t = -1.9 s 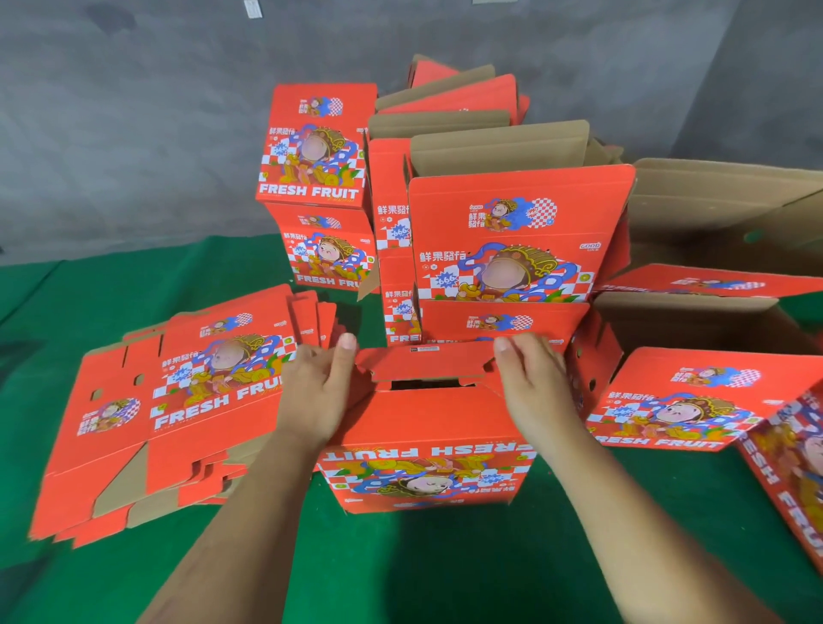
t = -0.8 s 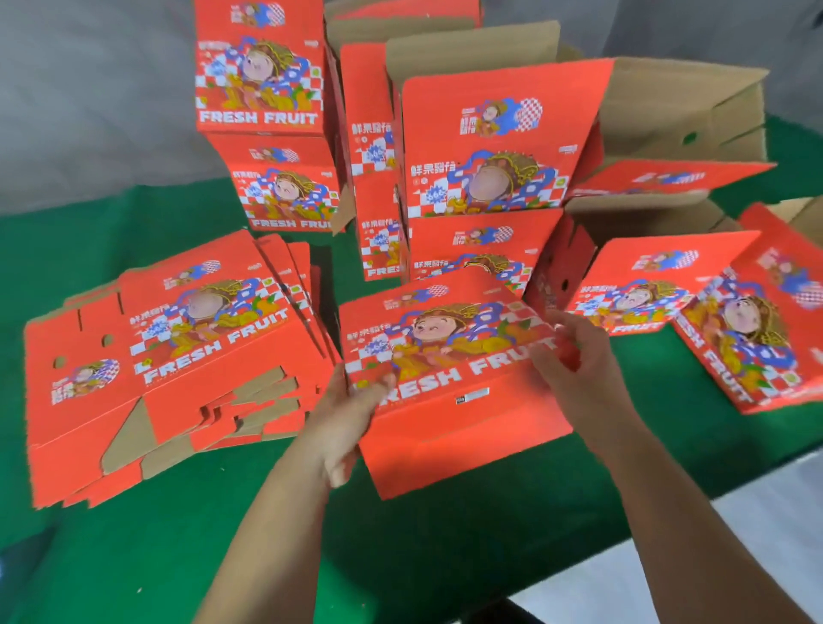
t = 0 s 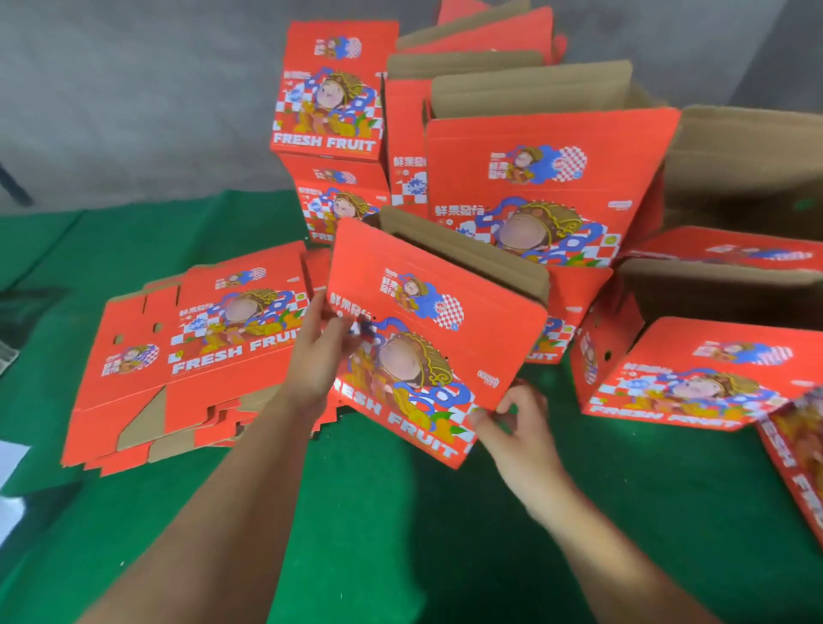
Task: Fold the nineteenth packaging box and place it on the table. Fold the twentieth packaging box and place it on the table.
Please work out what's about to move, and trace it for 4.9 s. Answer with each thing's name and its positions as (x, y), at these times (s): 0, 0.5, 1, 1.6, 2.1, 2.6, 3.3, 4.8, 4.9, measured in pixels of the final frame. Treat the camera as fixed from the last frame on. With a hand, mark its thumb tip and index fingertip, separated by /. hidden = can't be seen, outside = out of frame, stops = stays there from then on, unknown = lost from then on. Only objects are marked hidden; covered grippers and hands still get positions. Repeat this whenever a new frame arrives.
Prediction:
red fresh fruit cardboard box: (431, 341) (372, 251) (352, 221) (335, 212) stops
red fresh fruit cardboard box: (206, 341) (206, 341) (206, 341) (206, 341) (206, 341) (240, 350) (303, 357) (392, 355) (387, 353)
left hand: (352, 325)/(350, 299) (356, 261)/(352, 269) (374, 278)/(353, 266) (307, 329)/(310, 324) (264, 410)/(262, 363) (205, 440)/(175, 453) (242, 428)/(294, 424) (351, 431)/(361, 378) (340, 417)/(354, 371)
right hand: (472, 420)/(495, 414) (362, 374)/(421, 308) (365, 311)/(375, 265) (317, 335)/(307, 324) (293, 363)/(302, 350) (333, 366)/(329, 351) (406, 400)/(406, 347) (506, 312)/(535, 281) (505, 305)/(535, 276)

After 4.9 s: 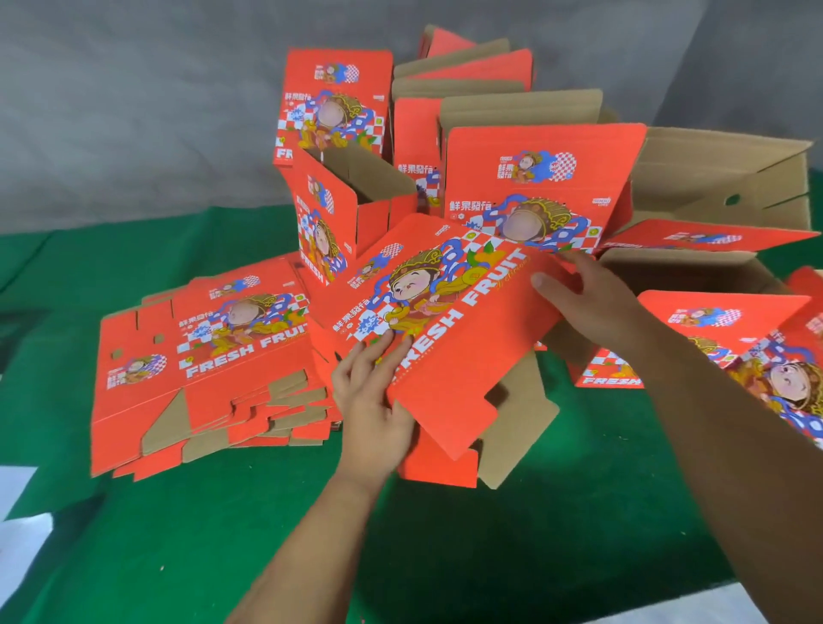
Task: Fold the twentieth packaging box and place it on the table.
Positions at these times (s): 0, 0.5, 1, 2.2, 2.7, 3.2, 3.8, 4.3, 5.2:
red fresh fruit cardboard box: (431, 328) (451, 330) (487, 375) (490, 319) (487, 330) (484, 330) (485, 330) (485, 341) (483, 365)
left hand: (406, 379)/(409, 341) (371, 301)/(371, 297) (424, 330)/(416, 314) (382, 294)/(344, 292) (432, 302)/(404, 301) (411, 306)/(416, 324) (411, 326)/(414, 293) (433, 316)/(397, 287) (430, 332)/(383, 316)
right hand: (533, 277)/(550, 255) (525, 321)/(546, 263) (573, 306)/(561, 298) (605, 232)/(584, 249) unknown

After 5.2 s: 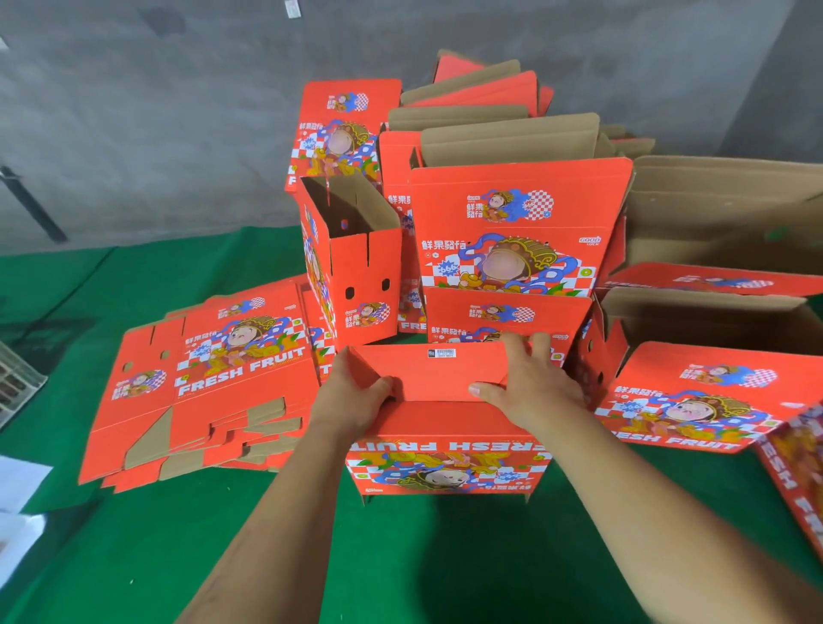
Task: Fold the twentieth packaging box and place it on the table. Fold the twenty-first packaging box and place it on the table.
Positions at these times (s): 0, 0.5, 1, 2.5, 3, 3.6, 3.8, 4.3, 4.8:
red fresh fruit cardboard box: (446, 414) (448, 434) (415, 405) (790, 175) outside (704, 231) stops
red fresh fruit cardboard box: (206, 373) (206, 373) (206, 373) (206, 373) (206, 373) (206, 373) (206, 373) (222, 367) (250, 377)
left hand: (390, 375)/(349, 353) (334, 412)/(334, 371) (366, 418)/(348, 385) (648, 264)/(597, 173) (683, 331)/(703, 312) (423, 361)/(433, 348) (360, 371)/(365, 359) (325, 436)/(306, 386) (298, 452)/(254, 427)
right hand: (471, 384)/(504, 342) (521, 369)/(529, 362) (490, 457)/(494, 421) outside (696, 328)/(730, 317) (439, 365)/(425, 347) (376, 373)/(366, 361) (313, 390)/(321, 389) (351, 370)/(346, 367)

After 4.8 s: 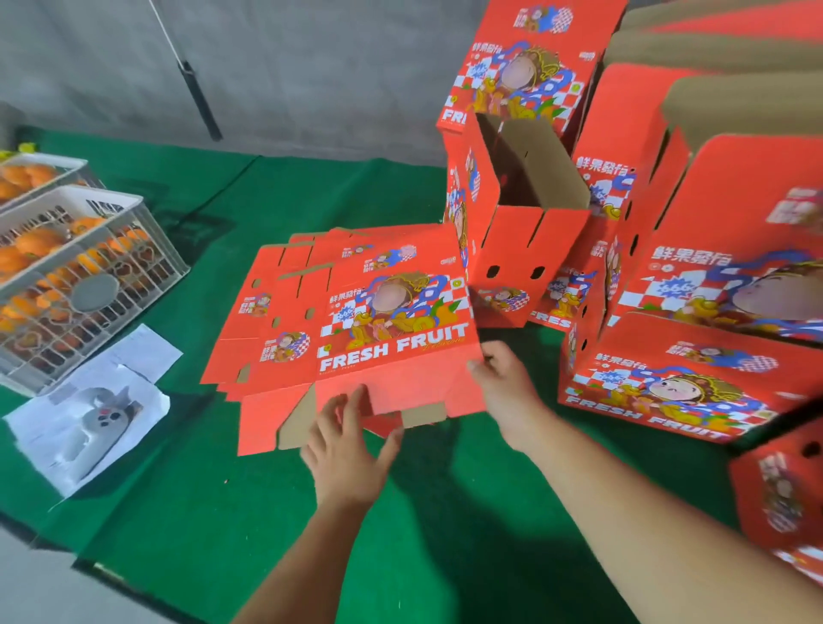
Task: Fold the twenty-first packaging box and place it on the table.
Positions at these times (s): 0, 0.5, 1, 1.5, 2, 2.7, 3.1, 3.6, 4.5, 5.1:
red fresh fruit cardboard box: (366, 341) (435, 347) (537, 400) (600, 436) (586, 448) (600, 438) (578, 434) (641, 484) (622, 499) (620, 502)
left hand: (394, 430)/(357, 389) (459, 442)/(436, 400) (558, 417)/(535, 378) (473, 347)/(458, 352) (451, 359)/(441, 339) (435, 369)/(436, 364) (428, 360)/(430, 353) (520, 440)/(478, 362) (492, 414)/(461, 333) (545, 420)/(527, 391)
right hand: (471, 361)/(468, 358) (536, 351)/(550, 333) (631, 394)/(602, 366) (722, 356)/(762, 306) (800, 351)/outside outside outside/(778, 374) (680, 446)/(771, 358) (764, 468)/(789, 406) (685, 441)/(723, 383)

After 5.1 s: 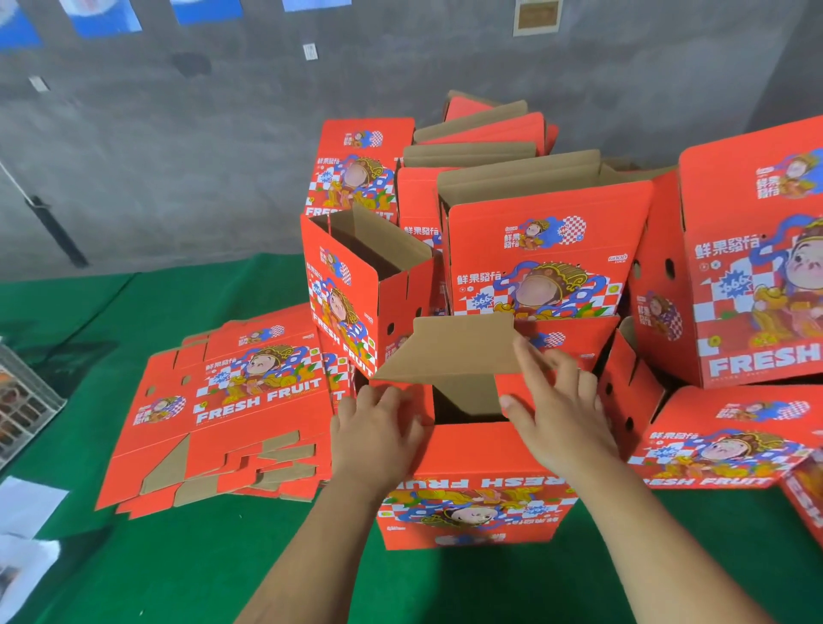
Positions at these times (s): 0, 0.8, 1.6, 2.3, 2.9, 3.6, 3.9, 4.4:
red fresh fruit cardboard box: (469, 450) (463, 452) (432, 338) (435, 263) (416, 239) (492, 99) (514, 125) (514, 125)
left hand: (417, 415)/(403, 400) (407, 405)/(376, 380) (240, 255)/(270, 250) (215, 145)/(246, 140) (164, 82)/(195, 73) (395, 80)/(384, 62) (461, 147)/(467, 150) (441, 218)/(454, 197)
right hand: (504, 396)/(516, 351) (487, 401)/(517, 360) (476, 275)/(492, 236) (515, 138)/(540, 73) (496, 67)/outside (574, 104)/(599, 37) (545, 163)/(552, 121) (466, 220)/(448, 178)

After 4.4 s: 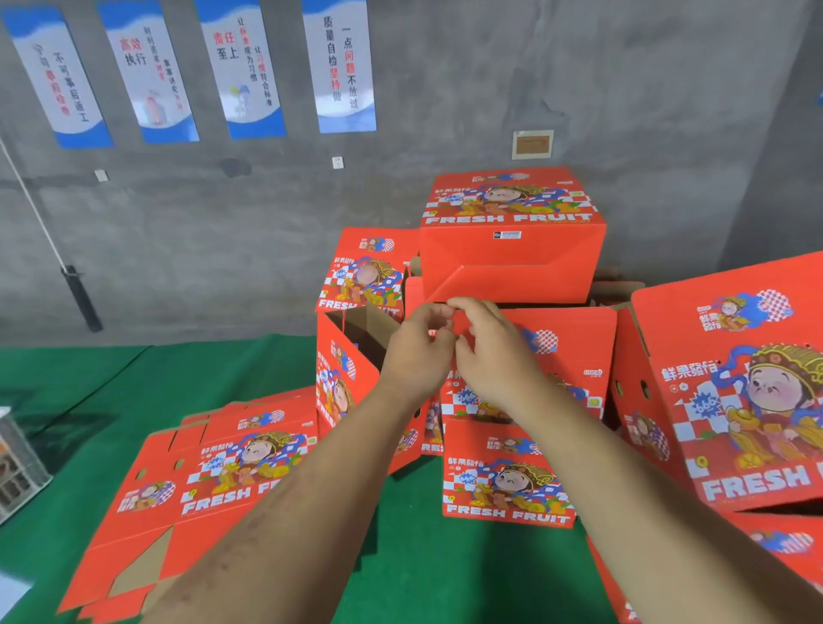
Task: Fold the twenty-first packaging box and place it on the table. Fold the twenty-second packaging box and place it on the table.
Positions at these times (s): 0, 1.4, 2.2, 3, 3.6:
red fresh fruit cardboard box: (206, 489) (206, 489) (167, 560) outside (327, 604)
left hand: (439, 335)/(451, 317) (229, 555)/(228, 514) (218, 607)/(220, 571) outside (364, 572)/(369, 567)
right hand: (461, 339)/(446, 303) (295, 521)/(304, 501) (325, 556)/(323, 552) outside (427, 535)/(439, 479)

